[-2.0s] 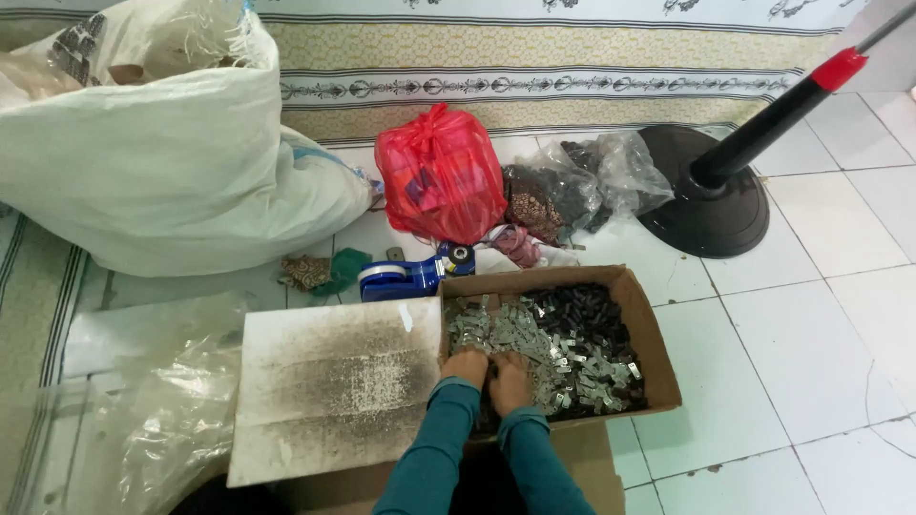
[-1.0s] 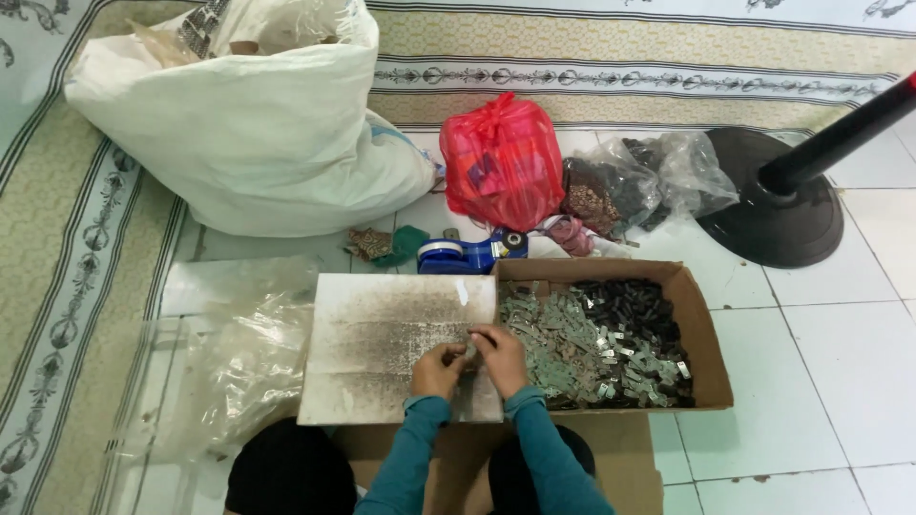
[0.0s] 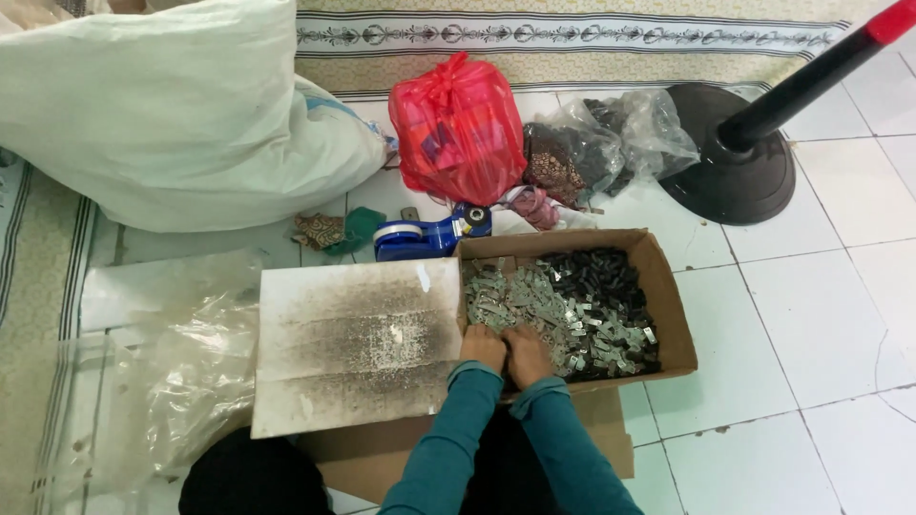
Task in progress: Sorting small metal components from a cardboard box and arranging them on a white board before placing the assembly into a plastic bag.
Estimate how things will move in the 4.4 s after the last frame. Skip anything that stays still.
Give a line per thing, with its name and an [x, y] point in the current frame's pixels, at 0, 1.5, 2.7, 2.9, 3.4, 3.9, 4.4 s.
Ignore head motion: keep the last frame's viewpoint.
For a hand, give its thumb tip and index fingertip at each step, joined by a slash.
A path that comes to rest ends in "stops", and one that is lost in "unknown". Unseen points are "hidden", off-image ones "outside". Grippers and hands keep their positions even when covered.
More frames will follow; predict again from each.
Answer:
small flat metal piece: hidden hidden [442, 334] [391, 341] hidden hidden hidden
left hand: [491, 343]/[489, 347] [489, 329]/[496, 311] [445, 345]/[445, 338] [390, 353]/[389, 344] [464, 319]/[472, 307] [505, 354]/[514, 333] [496, 336]/[493, 314]
right hand: [509, 343]/[500, 335] [506, 319]/[505, 306] [456, 325]/[452, 318] [392, 336]/[391, 327] [513, 308]/[509, 298] [539, 325]/[538, 317] [510, 335]/[509, 318]

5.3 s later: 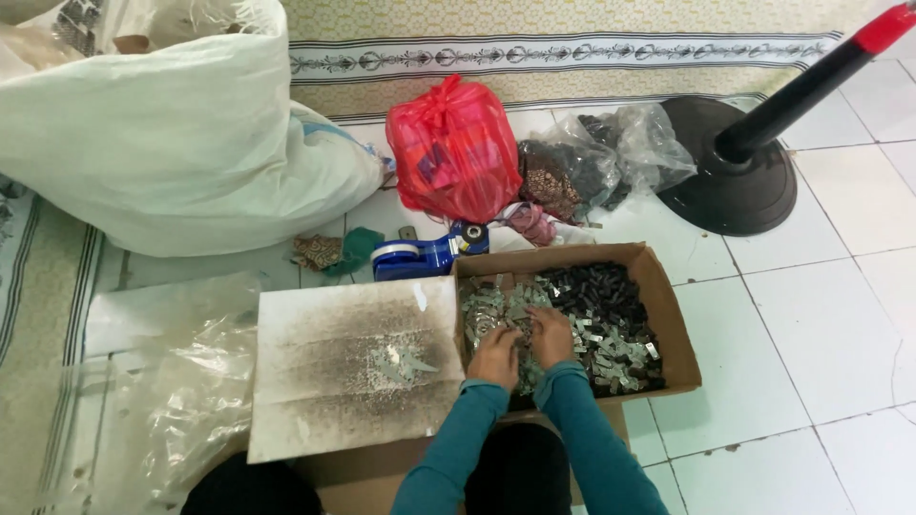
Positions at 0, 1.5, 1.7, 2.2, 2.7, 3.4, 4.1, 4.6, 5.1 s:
left hand: [512, 348]/[520, 332] [438, 376]/[445, 353] [499, 368]/[507, 355] [491, 367]/[489, 363] [496, 356]/[498, 349] [383, 372]/[369, 351] [501, 378]/[504, 352] [483, 365]/[488, 340] [409, 359]/[411, 341]
right hand: [535, 317]/[527, 307] [491, 359]/[487, 346] [515, 364]/[510, 356] [516, 363]/[507, 355] [512, 365]/[510, 359] [411, 378]/[409, 367] [514, 371]/[509, 364] [506, 364]/[504, 358] [429, 375]/[430, 363]

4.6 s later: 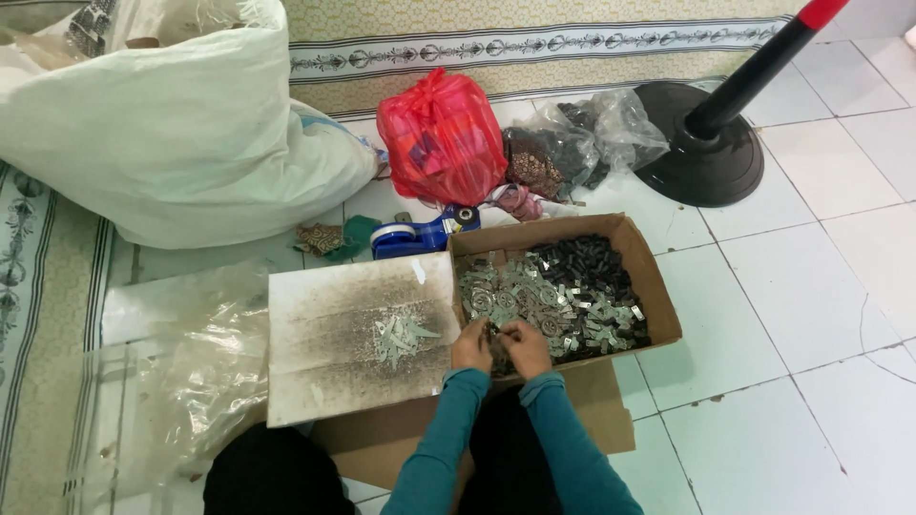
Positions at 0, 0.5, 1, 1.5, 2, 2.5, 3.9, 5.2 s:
left hand: [481, 335]/[485, 313] [412, 331]/[413, 313] [487, 346]/[495, 330] [485, 344]/[484, 338] [473, 326]/[471, 309] [398, 325]/[392, 307] [490, 320]/[491, 318] [487, 330]/[485, 331]
right hand: [502, 333]/[501, 329] [432, 342]/[432, 332] [508, 343]/[504, 342] [504, 339]/[499, 340] [479, 324]/[481, 322] [453, 323]/[448, 316] [495, 317]/[500, 310] [498, 330]/[493, 313]

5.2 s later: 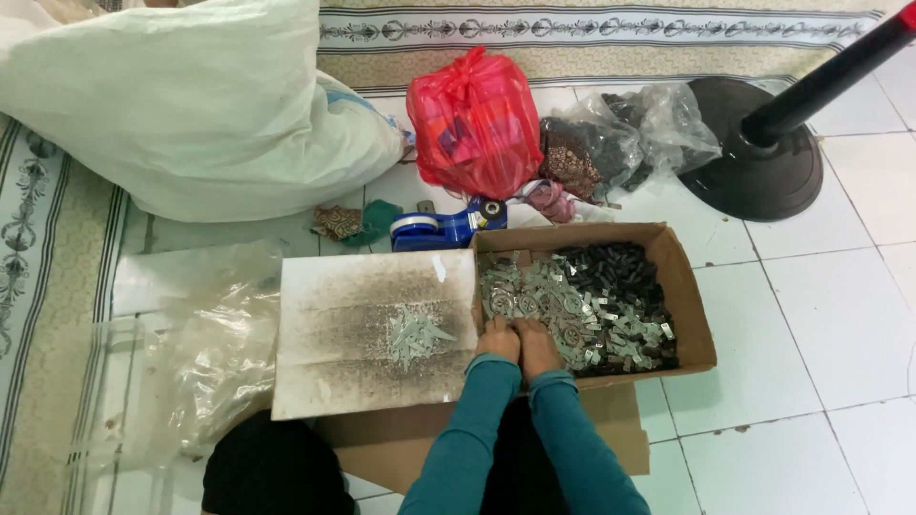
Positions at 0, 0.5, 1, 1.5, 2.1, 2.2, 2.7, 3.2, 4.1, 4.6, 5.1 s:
left hand: [505, 340]/[503, 340] [496, 325]/[496, 309] [416, 327]/[407, 304] [511, 355]/[517, 336] [509, 356]/[516, 334] [514, 343]/[517, 330] [428, 316]/[424, 301] [509, 339]/[504, 339] [459, 352]/[466, 337] [289, 385]/[295, 365] [266, 399]/[257, 378]
right hand: [518, 344]/[513, 325] [514, 334]/[512, 327] [450, 329]/[446, 315] [523, 343]/[514, 328] [525, 341]/[519, 334] [523, 339]/[522, 332] [492, 336]/[489, 327] [506, 348]/[504, 351] [475, 336]/[474, 325] [366, 373]/[360, 364] [314, 413]/[294, 403]

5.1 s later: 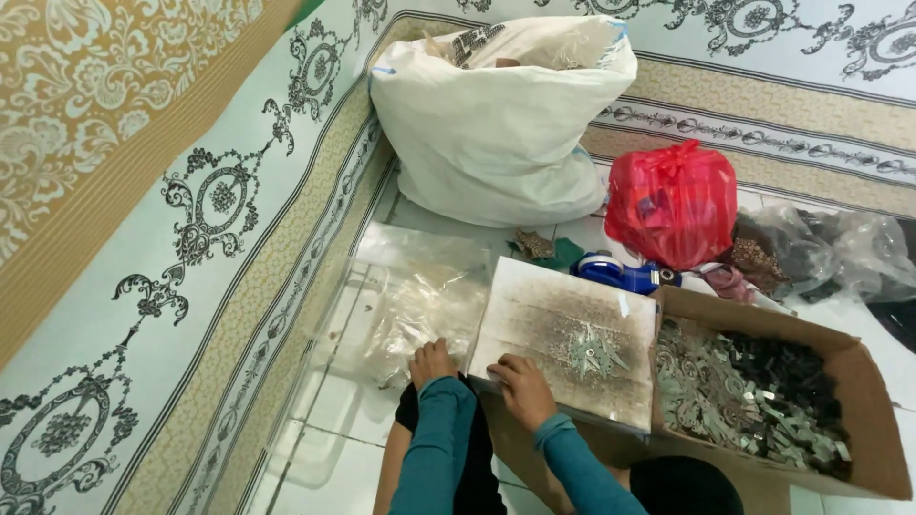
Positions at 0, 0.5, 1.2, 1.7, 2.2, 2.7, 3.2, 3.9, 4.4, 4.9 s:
clear plastic bag: [418, 322] [425, 349] [548, 453] [541, 449] [514, 433] [536, 424] [554, 420] [587, 425] [591, 388] [573, 389]
thin metal strip: hidden hidden hidden hidden hidden hidden hidden [645, 402] [603, 375] [611, 375]
left hand: [444, 364]/[442, 344] [462, 383]/[467, 375] [500, 437]/[500, 395] [471, 377]/[466, 361] [580, 479]/[575, 443] [547, 431]/[556, 400] [553, 405]/[552, 400] [585, 397]/[582, 394] [560, 369]/[556, 361] [559, 367]/[558, 362]
right hand: [502, 383]/[489, 369] [502, 386]/[509, 340] [604, 446]/[598, 441] [623, 476]/[620, 440] [583, 447]/[582, 425] [591, 435]/[586, 405] [616, 366]/[616, 361] [669, 413]/[664, 400] [607, 383]/[601, 373] [617, 385]/[620, 378]

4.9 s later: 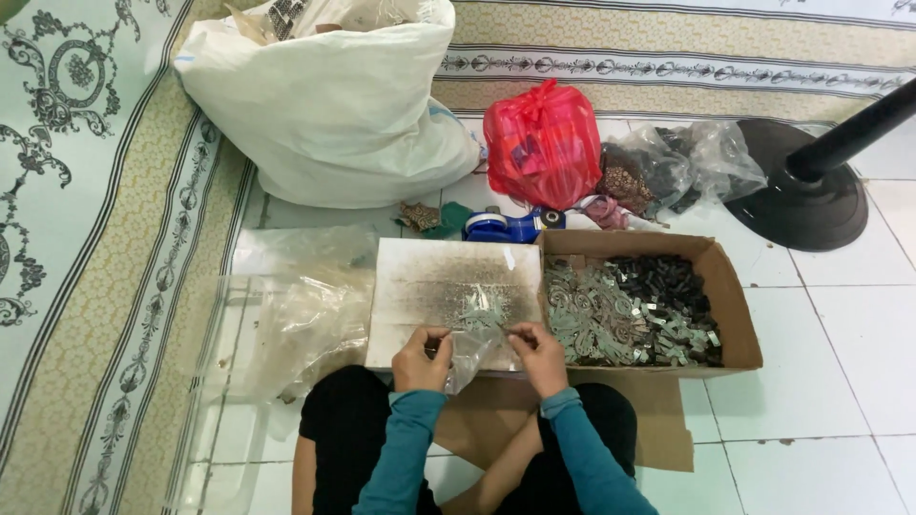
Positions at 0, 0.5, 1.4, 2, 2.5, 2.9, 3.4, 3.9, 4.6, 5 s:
clear plastic bag: [467, 355] [463, 349] [457, 352] [455, 353] [447, 351] [423, 337] [449, 329] [436, 326] stops
thin metal strip: [504, 330] [485, 307] hidden hidden hidden hidden hidden hidden hidden hidden
thin metal strip: hidden hidden [515, 333] [509, 329] [478, 336] hidden hidden hidden hidden hidden
thin metal strip: hidden hidden hidden hidden hidden hidden [516, 307] [483, 293] [513, 312] [476, 312]
left hand: [445, 339]/[444, 334] [443, 329]/[439, 327] [457, 346]/[471, 324] [468, 353]/[478, 322] [468, 348]/[475, 317] [409, 344]/[413, 306] [465, 335]/[471, 303] [420, 332]/[423, 297] [462, 341]/[465, 309] [464, 336]/[465, 305]
right hand: [510, 338]/[513, 330] [499, 314]/[491, 306] [517, 338]/[517, 332] [516, 333]/[519, 327] [499, 317]/[498, 306] [510, 335]/[509, 325] [524, 312]/[520, 305] [485, 298]/[484, 291] [520, 316]/[519, 311] [479, 315]/[474, 309]

